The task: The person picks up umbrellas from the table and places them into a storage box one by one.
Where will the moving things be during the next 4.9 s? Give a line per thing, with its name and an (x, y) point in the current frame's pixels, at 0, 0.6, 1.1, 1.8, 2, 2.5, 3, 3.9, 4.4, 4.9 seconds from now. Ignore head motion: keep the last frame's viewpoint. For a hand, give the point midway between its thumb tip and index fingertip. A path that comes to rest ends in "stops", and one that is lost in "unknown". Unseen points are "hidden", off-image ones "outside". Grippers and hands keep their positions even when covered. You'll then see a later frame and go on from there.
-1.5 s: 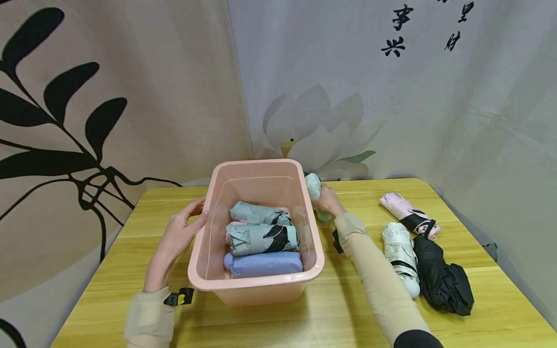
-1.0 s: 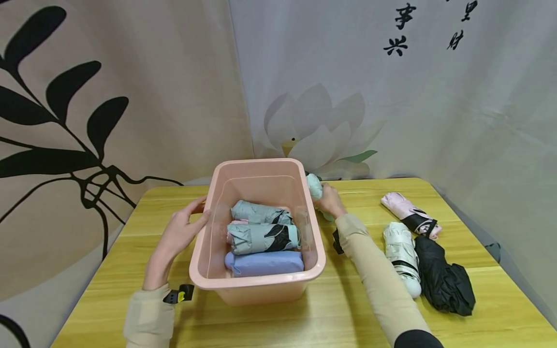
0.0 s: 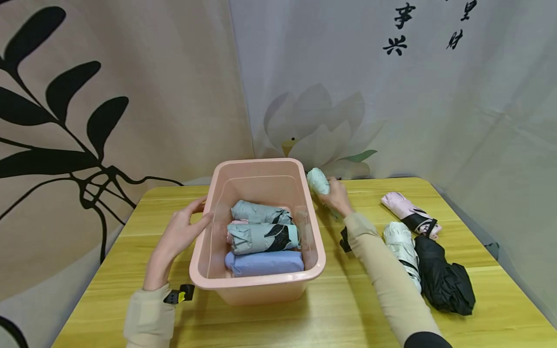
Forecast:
mint green folded umbrella: (324, 189) (329, 175) (327, 163) (312, 147) (302, 145) (272, 154) (256, 168) (258, 213) stops
right hand: (319, 187) (324, 175) (323, 165) (310, 149) (300, 148) (275, 155) (258, 167) (331, 181) (385, 189) unknown

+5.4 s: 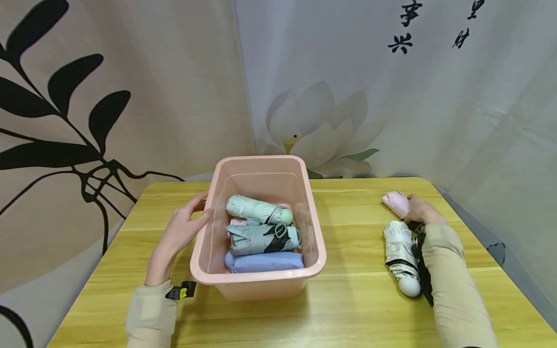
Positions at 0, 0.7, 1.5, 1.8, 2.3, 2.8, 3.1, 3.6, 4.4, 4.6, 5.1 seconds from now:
pink folded umbrella with black strap: (410, 212) (406, 210) (393, 196) (385, 190) (373, 181) (359, 173) (349, 171) (324, 168) (276, 176) (268, 181) (257, 192)
right hand: (402, 210) (397, 207) (384, 191) (376, 187) (366, 178) (353, 171) (343, 170) (318, 168) (269, 176) (260, 179) (251, 190)

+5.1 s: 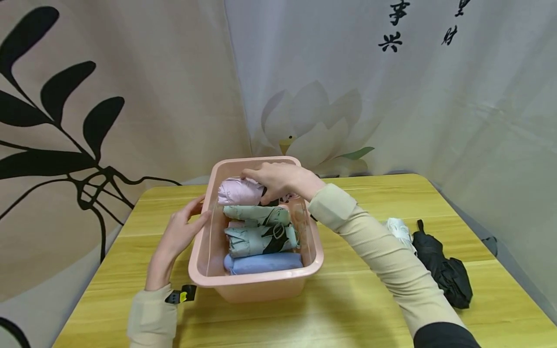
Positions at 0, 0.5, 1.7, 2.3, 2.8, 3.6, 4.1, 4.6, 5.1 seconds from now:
pink folded umbrella with black strap: (253, 192) (250, 198) (255, 224) stops
white folded umbrella: (401, 234) (401, 234) (401, 234) (401, 234) (395, 252) (392, 251) (381, 246) (367, 231) (356, 210)
right hand: (248, 191) (243, 197) (280, 177) (359, 197) (392, 240) (379, 240) (371, 233) (360, 224) (354, 207)

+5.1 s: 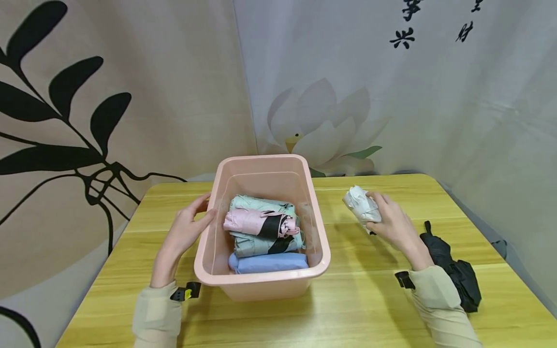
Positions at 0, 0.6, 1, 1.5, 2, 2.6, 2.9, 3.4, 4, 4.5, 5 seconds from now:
white folded umbrella: (367, 213) (354, 189) (341, 172) (317, 157) (289, 152) (261, 164) (254, 172) (254, 181) (269, 193) stops
right hand: (362, 208) (350, 186) (337, 169) (314, 156) (284, 150) (254, 163) (245, 172) (243, 177) (272, 174) (351, 177) (421, 223)

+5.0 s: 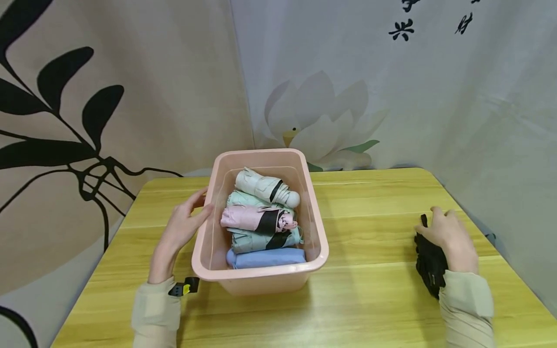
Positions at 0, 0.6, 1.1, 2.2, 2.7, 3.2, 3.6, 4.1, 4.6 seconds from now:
black folded umbrella: (434, 264) (435, 263) (428, 259) (395, 220) (379, 202) (367, 187) (353, 173) (321, 157) hidden
right hand: (418, 218) (419, 240) (414, 241) (378, 203) (363, 186) (350, 172) (335, 159) (303, 146) unknown

